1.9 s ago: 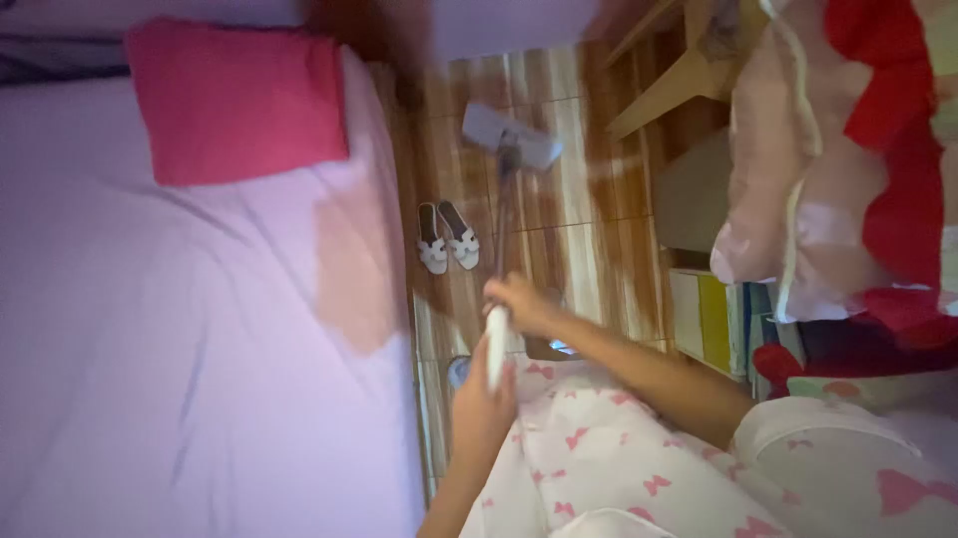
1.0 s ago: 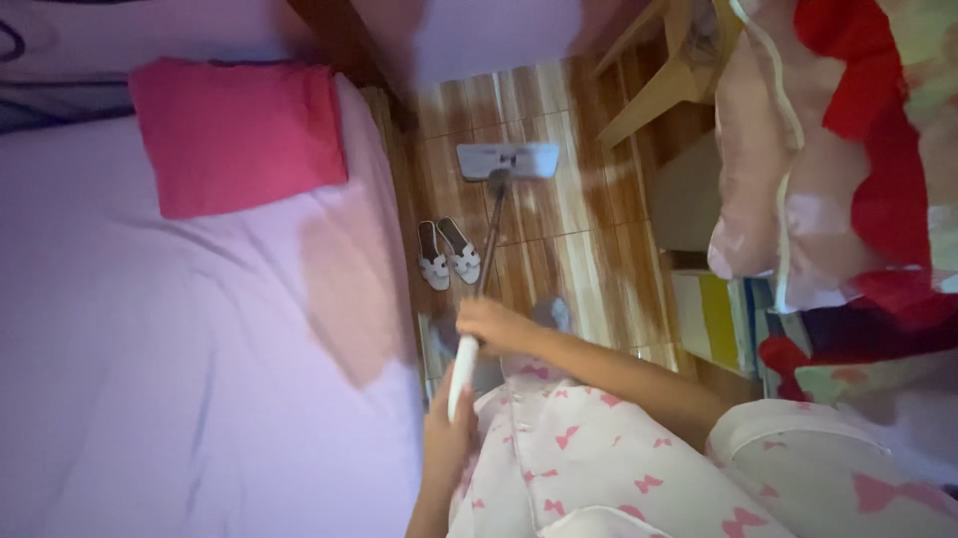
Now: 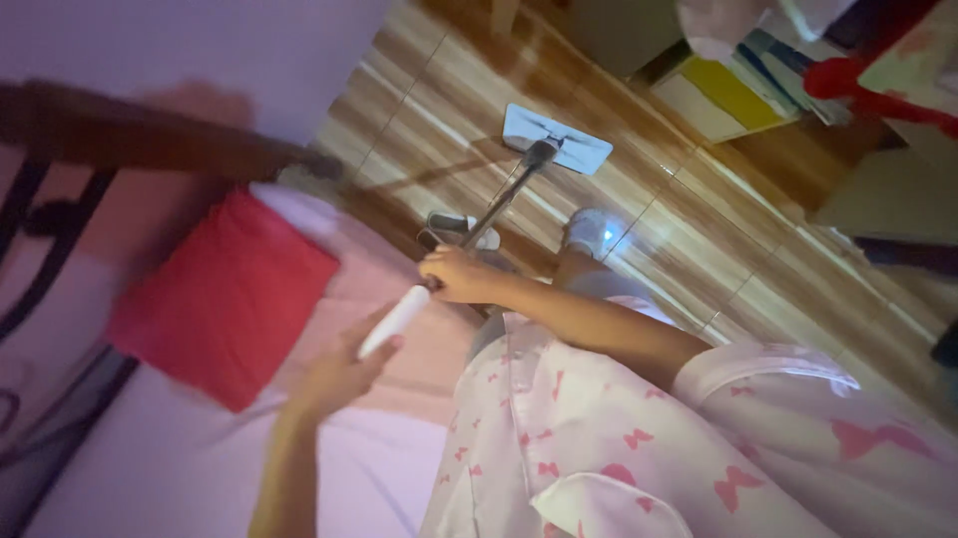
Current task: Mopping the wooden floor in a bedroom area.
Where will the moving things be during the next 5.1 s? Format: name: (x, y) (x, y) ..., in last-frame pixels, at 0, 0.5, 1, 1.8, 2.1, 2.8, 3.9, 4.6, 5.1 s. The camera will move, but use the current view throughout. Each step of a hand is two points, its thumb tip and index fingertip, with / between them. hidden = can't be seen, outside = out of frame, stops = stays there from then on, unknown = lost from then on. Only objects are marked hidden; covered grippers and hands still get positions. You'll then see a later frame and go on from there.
flat mop with metal pole and white grip: (494, 212) (563, 176) (449, 213) (428, 62) outside (379, 11) (366, 155) (390, 215) (448, 187)
left hand: (398, 345)/(396, 309) (523, 321)/(510, 273) (451, 382)/(421, 339) (395, 209)/(407, 160) (437, 85)/(437, 72) (309, 158)/(340, 107) (368, 319)/(363, 271) (449, 318)/(429, 306) (528, 278)/(500, 270)
right hand: (433, 302)/(433, 290) (506, 263)/(520, 255) (424, 318)/(439, 300) (431, 170)/(421, 136) (451, 74)/(437, 38) (369, 143)/(360, 123) (369, 264)/(380, 248) (454, 280)/(416, 264) (512, 257)/(500, 252)

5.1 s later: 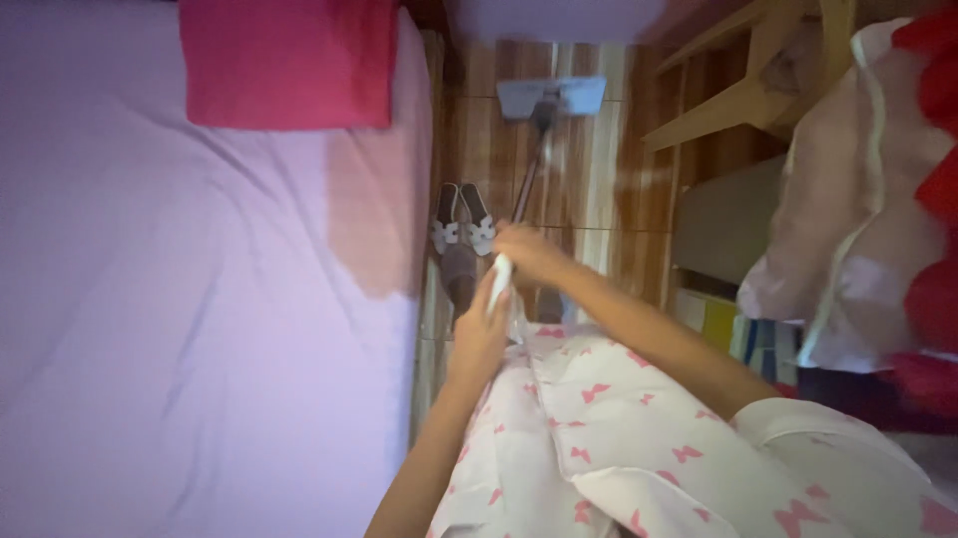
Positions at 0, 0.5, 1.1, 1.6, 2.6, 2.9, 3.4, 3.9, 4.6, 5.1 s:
flat mop with metal pole and white grip: (528, 182) (551, 246) (565, 224) (575, 228) (527, 205) (532, 204) (612, 280) (654, 387) (592, 337) outside
pair of white sandals: (463, 221) (463, 221) (463, 221) (463, 221) (463, 221) (465, 219) (535, 267) (512, 375) (589, 377) (647, 496)
left hand: (505, 294)/(493, 269) (532, 384)/(513, 351) (557, 342)/(532, 306) (578, 337)/(552, 314) (477, 258)/(475, 254) (480, 250)/(477, 237) (537, 278)/(535, 259) (517, 377)/(515, 380) (621, 424)/(614, 421) outside
right hand: (502, 273)/(499, 261) (520, 351)/(520, 341) (541, 301)/(543, 289) (549, 285)/(548, 270) (490, 279)/(484, 276) (481, 290)/(474, 292) (533, 341)/(533, 335) (616, 422)/(638, 414) (590, 457)/(599, 426) outside

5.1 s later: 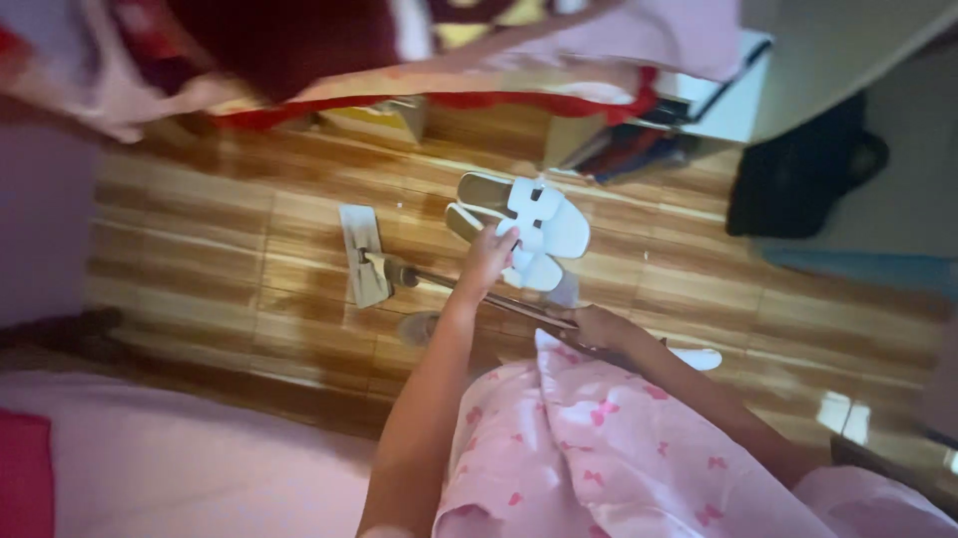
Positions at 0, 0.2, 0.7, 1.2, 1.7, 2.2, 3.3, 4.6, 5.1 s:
flat mop with metal pole and white grip: (501, 302) (544, 323) (514, 295) (452, 294) (305, 330) (227, 371) (97, 380) (128, 425) (292, 472)
pair of white sandals: (521, 229) (557, 246) (551, 213) stops
left hand: (516, 229)/(515, 239) (578, 228)/(575, 224) (590, 243)/(587, 245) (498, 323)/(534, 334) (426, 359)/(437, 351) (309, 439)/(319, 441) (161, 384)/(182, 396) (203, 401)/(207, 420) (392, 517)/(373, 523)
right hand: (557, 335)/(544, 311) (588, 355)/(592, 350) (594, 349)/(582, 335) (523, 318)/(517, 311) (360, 341)/(362, 331) (302, 408)/(292, 363) (197, 353)/(171, 347) (223, 386)/(179, 407) (406, 452)/(399, 453)

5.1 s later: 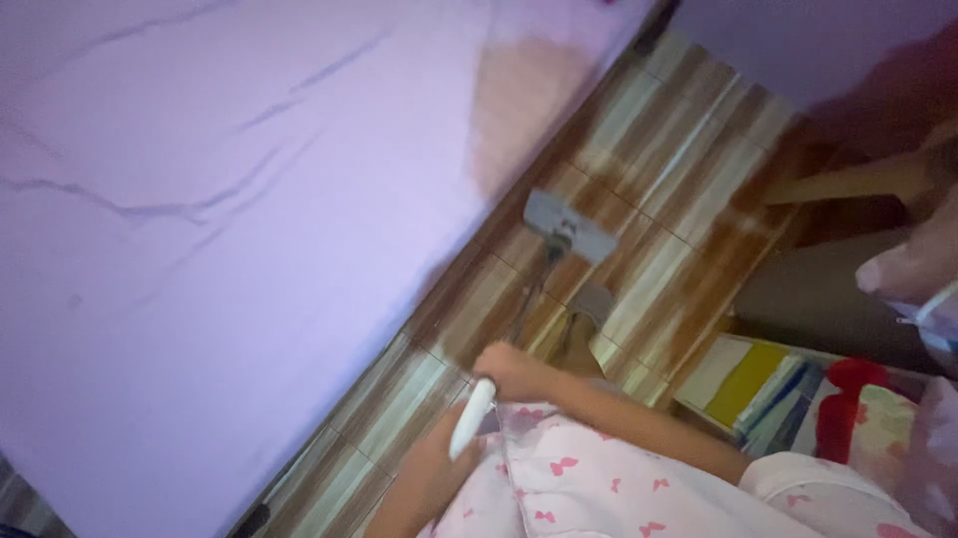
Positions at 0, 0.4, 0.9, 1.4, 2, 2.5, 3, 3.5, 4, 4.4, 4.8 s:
flat mop with metal pole and white grip: (527, 303) (513, 323) (557, 284) (507, 350) (623, 185) (627, 208) (677, 117) (697, 34) (643, 136) (682, 206) (634, 194)
left hand: (483, 440)/(471, 396) (482, 440)/(469, 401) (544, 397)/(530, 353) (480, 480)/(460, 450) (606, 260)/(588, 247) (589, 303)/(569, 272) (633, 182)/(616, 167) (625, 70)/(623, 70) (541, 41)/(561, 46) (608, 154)/(619, 152) (578, 73)/(589, 97)
right hand: (487, 395)/(488, 386) (480, 397)/(487, 385) (545, 335)/(540, 324) (475, 421)/(488, 414) (604, 254)/(599, 221) (570, 282)/(574, 273) (608, 212)/(644, 160) (618, 107)/(663, 60) (546, 125)/(553, 125) (605, 203)/(612, 201) (566, 158)/(572, 158)

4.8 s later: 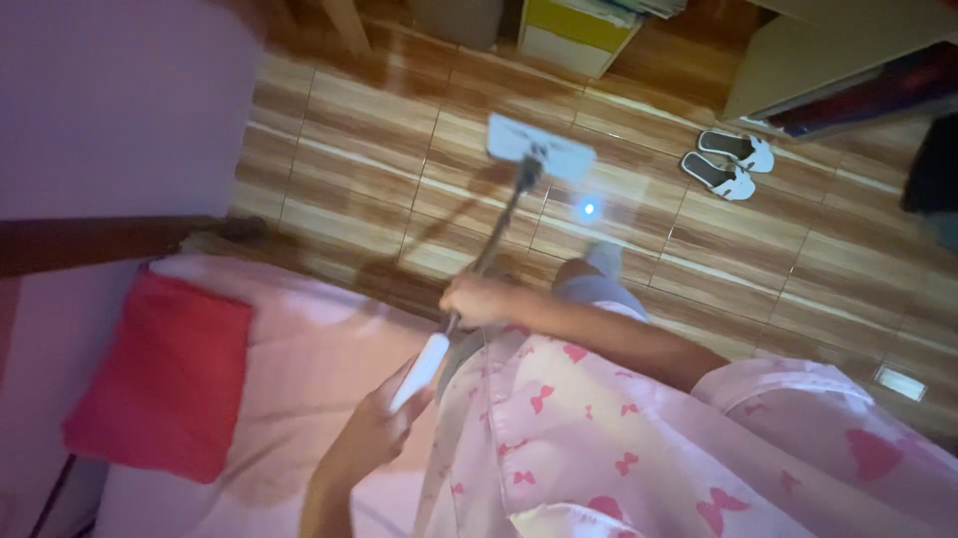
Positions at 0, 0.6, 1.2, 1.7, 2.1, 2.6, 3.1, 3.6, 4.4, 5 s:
flat mop with metal pole and white grip: (489, 250) (606, 203) (713, 221) (787, 190) (824, 88) (749, 215) (793, 116) (725, 167) (672, 158) (624, 194)
left hand: (426, 388)/(428, 350) (544, 285)/(549, 306) (681, 305)/(668, 279) (758, 291)/(744, 260) (778, 176)/(762, 146) (731, 344)/(711, 305) (741, 195)/(726, 165) (648, 267)/(645, 222) (591, 237)/(602, 202) (546, 279)/(548, 238)
right hand: (461, 317)/(459, 311) (564, 258)/(558, 238) (667, 291)/(651, 273) (721, 284)/(729, 246) (758, 275)/(778, 232) (677, 303)/(676, 261) (723, 282)/(730, 242) (667, 257)/(684, 215) (578, 217)/(599, 184) (527, 235)/(532, 221)

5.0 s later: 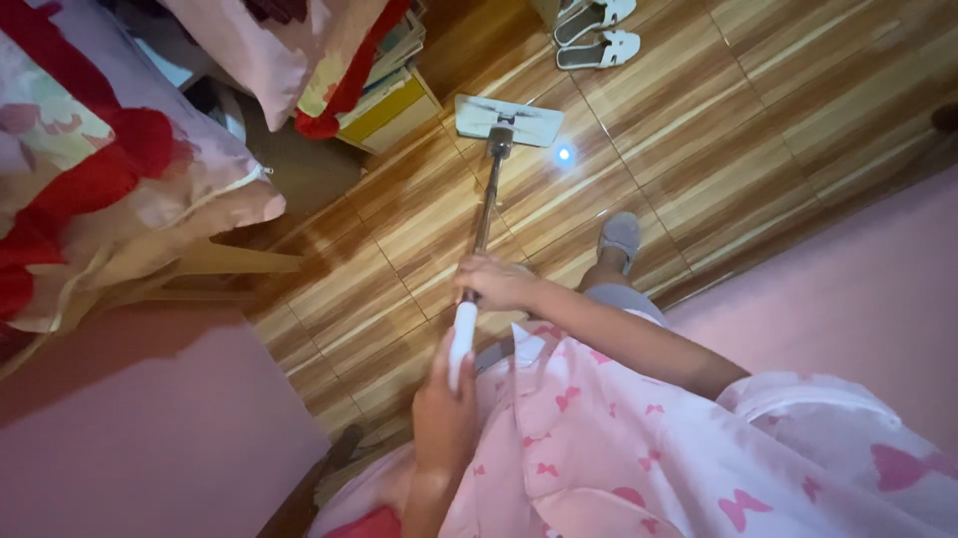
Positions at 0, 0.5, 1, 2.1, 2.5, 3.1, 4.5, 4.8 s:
flat mop with metal pole and white grip: (484, 227) (497, 112) (469, 283) (569, 243) (472, 314) (503, 221) (563, 267) (599, 214)
left hand: (472, 362)/(451, 330) (496, 192)/(478, 165) (408, 437)/(397, 387) (528, 360)/(513, 327) (435, 486)/(418, 468) (480, 337)/(464, 315) (497, 399)/(484, 361) (543, 322)/(534, 288)
right hand: (468, 308)/(461, 295) (516, 232)/(515, 182) (450, 332)/(444, 323) (558, 272)/(560, 269) (455, 375)/(461, 360) (489, 254)/(495, 225) (535, 315)/(531, 303) (564, 263)/(563, 247)

